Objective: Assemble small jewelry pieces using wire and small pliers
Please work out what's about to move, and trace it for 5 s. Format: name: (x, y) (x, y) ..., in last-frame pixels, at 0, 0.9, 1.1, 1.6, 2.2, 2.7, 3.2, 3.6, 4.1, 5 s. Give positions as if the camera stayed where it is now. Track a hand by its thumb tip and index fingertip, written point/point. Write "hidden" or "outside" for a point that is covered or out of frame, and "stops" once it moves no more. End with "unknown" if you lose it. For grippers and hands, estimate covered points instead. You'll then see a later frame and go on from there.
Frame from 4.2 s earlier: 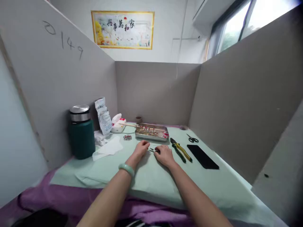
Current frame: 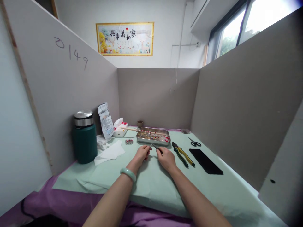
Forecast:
small black-handled pliers: (157, 149) (160, 162) stops
small wire jewelry piece: (151, 148) (155, 153) (154, 153) (154, 154) (154, 155) (154, 154) (155, 156) (155, 155) (154, 155) (150, 153)
left hand: (151, 147)/(151, 150) (155, 152)/(155, 156) (150, 152)/(152, 155) (155, 159)/(155, 159) (156, 159)/(155, 162) (155, 156)/(155, 160) (156, 160)/(156, 164) (155, 157)/(157, 160) (153, 152)/(156, 160) (150, 151)/(150, 154)
right hand: (158, 150)/(157, 150) (157, 148)/(157, 152) (158, 147)/(157, 151) (157, 146)/(157, 151) (155, 147)/(156, 154) (156, 146)/(154, 152) (154, 150)/(155, 157) (157, 146)/(156, 153) (154, 149)/(157, 156) (153, 152)/(153, 157)

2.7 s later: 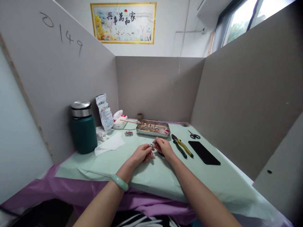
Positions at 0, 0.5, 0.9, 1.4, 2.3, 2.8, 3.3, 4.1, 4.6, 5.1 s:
small wire jewelry piece: (153, 146) (154, 147) (155, 146) (153, 146) (150, 145) (146, 145) stops
left hand: (154, 147)/(154, 151) (156, 151)/(156, 155) (155, 148)/(156, 151) (153, 144)/(155, 151) (150, 142)/(150, 145) (146, 140)/(147, 140) (144, 138)/(144, 139) (149, 143)/(149, 141) (147, 142)/(148, 141) (142, 139)/(143, 141)
right hand: (156, 138)/(154, 144) (154, 141)/(155, 148) (156, 138)/(156, 144) (154, 140)/(156, 147) (152, 144)/(153, 148) (149, 148)/(150, 153) (149, 150)/(149, 155) (148, 153)/(149, 159) (148, 153)/(150, 159) (149, 149)/(149, 154)

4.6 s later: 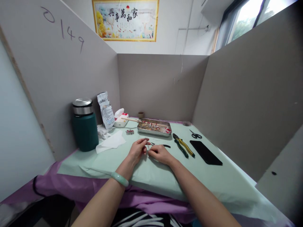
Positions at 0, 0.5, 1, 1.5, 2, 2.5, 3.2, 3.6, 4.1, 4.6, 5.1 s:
small wire jewelry piece: (148, 147) (147, 145) (147, 144) (149, 141) (154, 143) (154, 144) (154, 144) (154, 144) (150, 143) (150, 142) (158, 138)
left hand: (148, 140)/(149, 140) (143, 138)/(145, 139) (144, 137)/(145, 138) (144, 138)/(145, 138) (155, 146)/(155, 148) (155, 146)/(155, 151) (154, 145)/(156, 149) (153, 143)/(156, 148) (147, 139)/(147, 139) (146, 138)/(148, 137) (157, 139)/(157, 142)
right hand: (149, 152)/(151, 158) (150, 147)/(150, 153) (151, 146)/(150, 151) (154, 142)/(151, 147) (156, 139)/(156, 144) (156, 139)/(156, 144) (158, 137)/(157, 143) (157, 138)/(157, 143) (155, 141)/(155, 145) (153, 143)/(154, 146) (160, 136)/(160, 140)

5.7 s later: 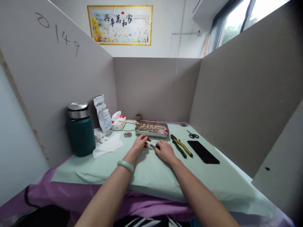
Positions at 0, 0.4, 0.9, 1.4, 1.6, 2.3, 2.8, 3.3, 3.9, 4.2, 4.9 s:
small black-handled pliers: (156, 147) (164, 139) (155, 142) stops
right hand: (156, 147)/(156, 148) (168, 134)/(164, 136) (155, 143)/(153, 147) (154, 144)/(152, 146) (154, 144)/(152, 146) (154, 144)/(153, 148) stops

